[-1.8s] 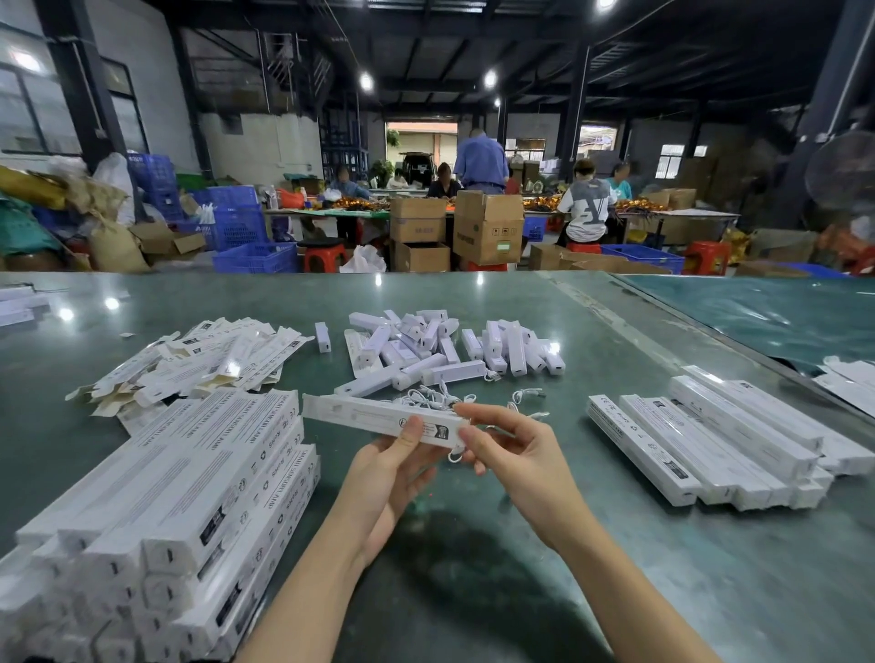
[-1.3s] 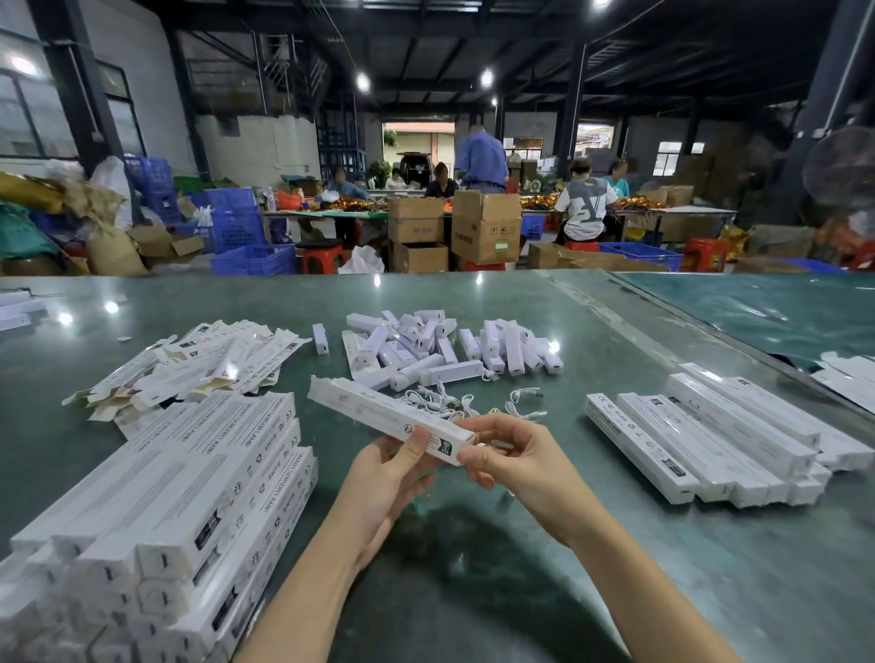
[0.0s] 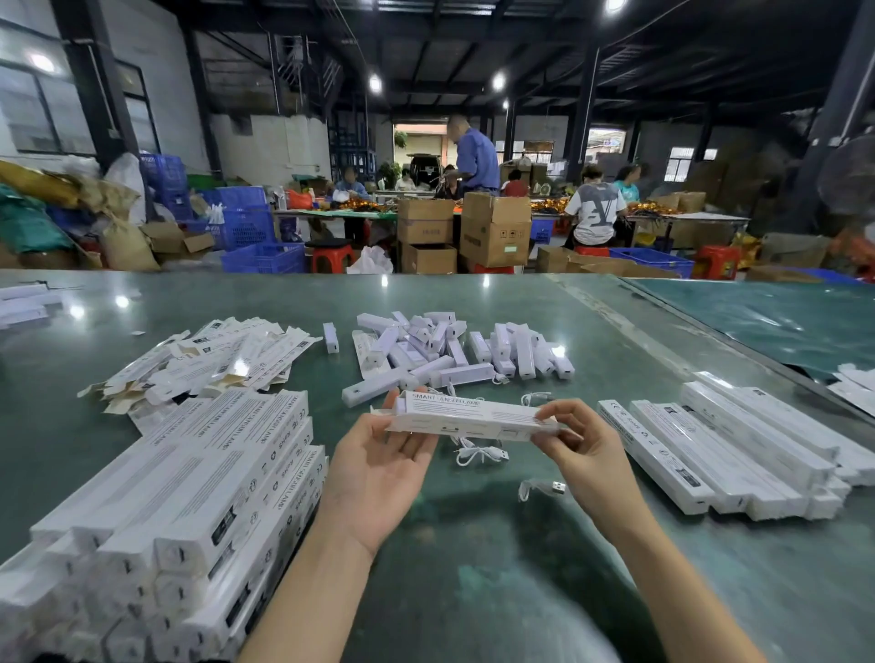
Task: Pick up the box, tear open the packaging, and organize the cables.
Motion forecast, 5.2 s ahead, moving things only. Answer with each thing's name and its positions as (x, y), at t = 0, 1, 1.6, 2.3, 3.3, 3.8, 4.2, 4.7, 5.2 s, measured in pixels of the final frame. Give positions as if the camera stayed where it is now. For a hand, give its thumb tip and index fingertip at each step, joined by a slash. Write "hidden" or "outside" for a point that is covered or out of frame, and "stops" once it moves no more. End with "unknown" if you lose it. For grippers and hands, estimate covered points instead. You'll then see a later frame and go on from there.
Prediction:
long white printed box: (473, 418) (488, 455) (495, 434) (490, 444) (479, 430) (476, 421) (478, 420) (476, 424) (483, 421)
left hand: (404, 418)/(409, 389) (423, 446)/(443, 435) (413, 419)/(428, 414) (421, 440)/(422, 435) (394, 424)/(404, 427) (387, 410)/(386, 390) (392, 410)/(397, 406) (395, 414)/(395, 410) (399, 414)/(403, 411)
right hand: (530, 435)/(535, 424) (551, 448)/(548, 429) (557, 442)/(556, 421) (546, 453)/(547, 436) (532, 438)/(534, 426) (529, 435)/(532, 426) (532, 434)/(535, 427) (533, 435)/(533, 426) (543, 430)/(543, 420)

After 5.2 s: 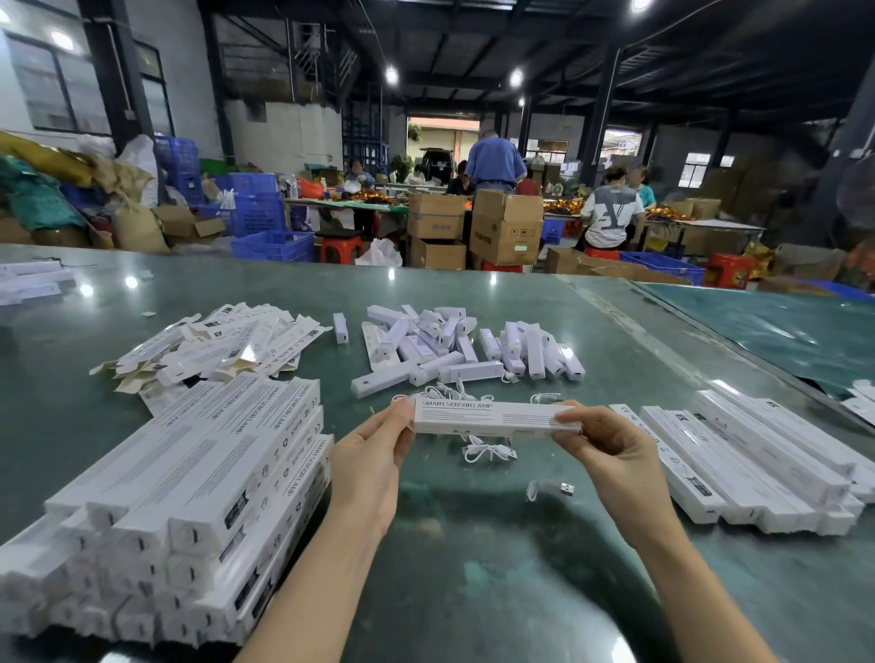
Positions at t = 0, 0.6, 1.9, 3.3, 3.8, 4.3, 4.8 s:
long white printed box: (495, 418) (489, 415) (491, 409) (457, 424) (439, 424) (444, 428) (450, 436)
left hand: (411, 407)/(414, 403) (405, 402)/(417, 394) (411, 404)/(412, 379) (410, 401)/(404, 403) (409, 403)/(394, 405) (414, 404)/(404, 402) (418, 407)/(400, 399)
right hand: (554, 431)/(556, 421) (545, 439)/(547, 426) (543, 435)/(546, 424) (518, 380)/(460, 409) (503, 446)/(501, 410) (518, 451)/(521, 452) (521, 476)/(544, 476)

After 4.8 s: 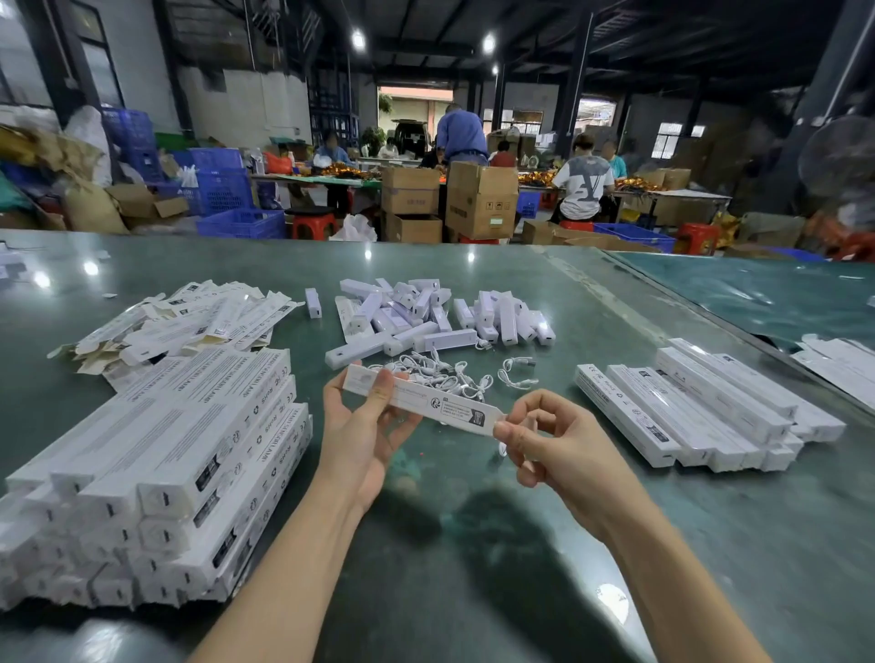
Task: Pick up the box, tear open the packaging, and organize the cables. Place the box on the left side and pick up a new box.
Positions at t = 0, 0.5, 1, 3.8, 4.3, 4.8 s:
long white printed box: (424, 401) (414, 392) (417, 392) (223, 422) stops
left hand: (391, 372)/(372, 366) (374, 369)/(349, 364) (377, 367)/(353, 361) unknown
right hand: (490, 432)/(512, 430) (492, 401)/(496, 396) (498, 406)/(501, 389) (245, 276)/(263, 306) unknown

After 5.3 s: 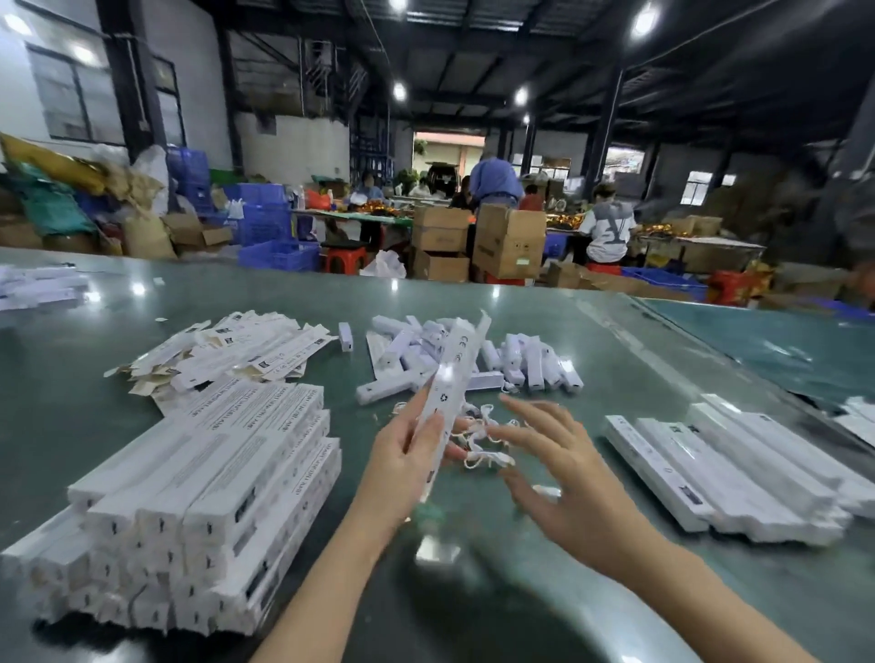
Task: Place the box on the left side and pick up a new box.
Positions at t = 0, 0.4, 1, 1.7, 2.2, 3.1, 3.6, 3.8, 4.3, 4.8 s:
long white printed box: (450, 390) (461, 414) (423, 411) (419, 409) (426, 406) (471, 418) (459, 403) (415, 405) (376, 401) (373, 402)
white stick lamp: (481, 381) (481, 381) (481, 381) (481, 381) (481, 381) (481, 381) (481, 381) (481, 381) (466, 382) (489, 365)
left hand: (438, 410)/(444, 372) (444, 437)/(441, 371) (437, 417)/(454, 418) (439, 417)/(460, 416) (443, 417)/(461, 415) (425, 436)/(434, 383) (478, 411)/(494, 444) (438, 413)/(446, 435) (397, 406)/(403, 427) (397, 403)/(401, 422)
right hand: (500, 466)/(480, 429) (504, 437)/(505, 392) (473, 454)/(489, 447) (482, 448)/(486, 439) (487, 453)/(479, 445) (491, 452)/(521, 381) (505, 449)/(515, 432) (467, 458)/(476, 432) (492, 375)/(487, 363) (494, 383)/(496, 369)

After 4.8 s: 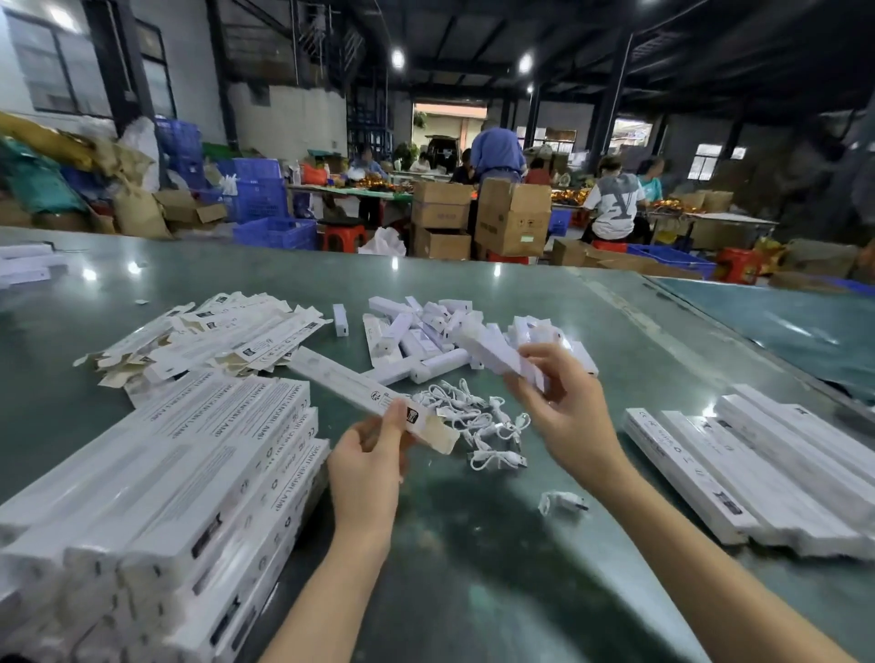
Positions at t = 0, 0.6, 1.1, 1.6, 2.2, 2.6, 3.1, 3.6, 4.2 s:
long white printed box: (368, 396) (376, 395) (394, 404) (416, 404) (403, 406) (376, 399) (370, 398) (379, 390) (392, 402)
white stick lamp: (500, 355) (491, 431) (496, 430) hidden hidden hidden hidden hidden hidden
coiled white cable: hidden hidden hidden hidden hidden hidden (451, 406) (511, 402) (460, 413)
left hand: (395, 398)/(399, 418) (408, 398)/(416, 419) (441, 409)/(449, 423) (455, 411)/(476, 425) (418, 400)/(429, 422) (383, 389)/(398, 408) (371, 385)/(392, 408) (374, 384)/(402, 404) (402, 391)/(415, 414)
right hand: (506, 375)/(509, 359) (518, 456)/(507, 422) (512, 447)/(499, 406) (484, 454)/(476, 438) (566, 448)/(558, 449) (519, 406)/(503, 406) (446, 409)/(439, 409) (491, 386)/(500, 398) (458, 420)/(463, 423)

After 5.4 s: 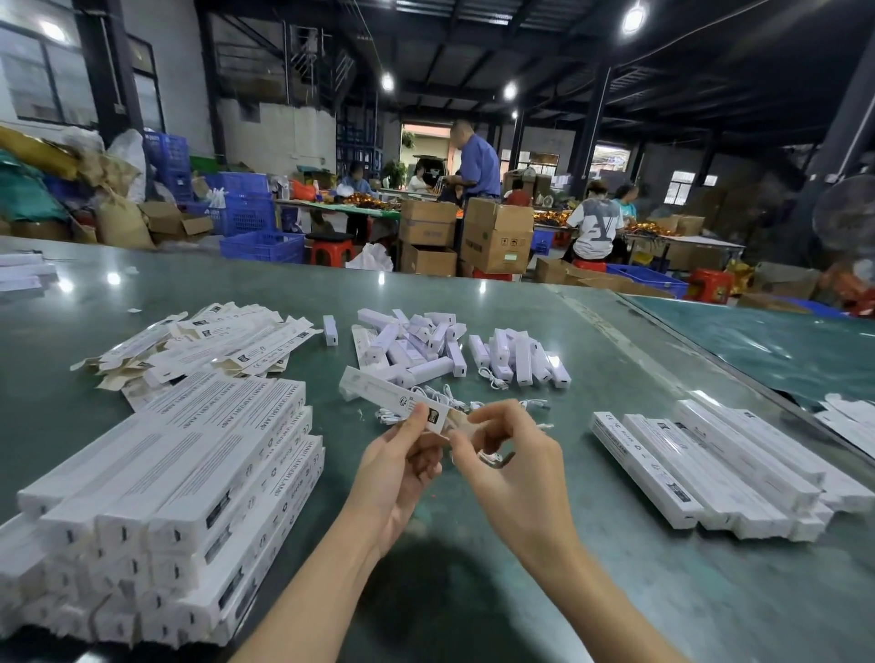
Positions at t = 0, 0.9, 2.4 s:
long white printed box: (398, 401) (405, 396) (423, 397)
left hand: (429, 405)/(451, 420) (441, 415)/(446, 420) (458, 435)/(462, 426)
right hand: (445, 434)/(461, 420) (460, 440)/(462, 416) (467, 462)/(481, 441)

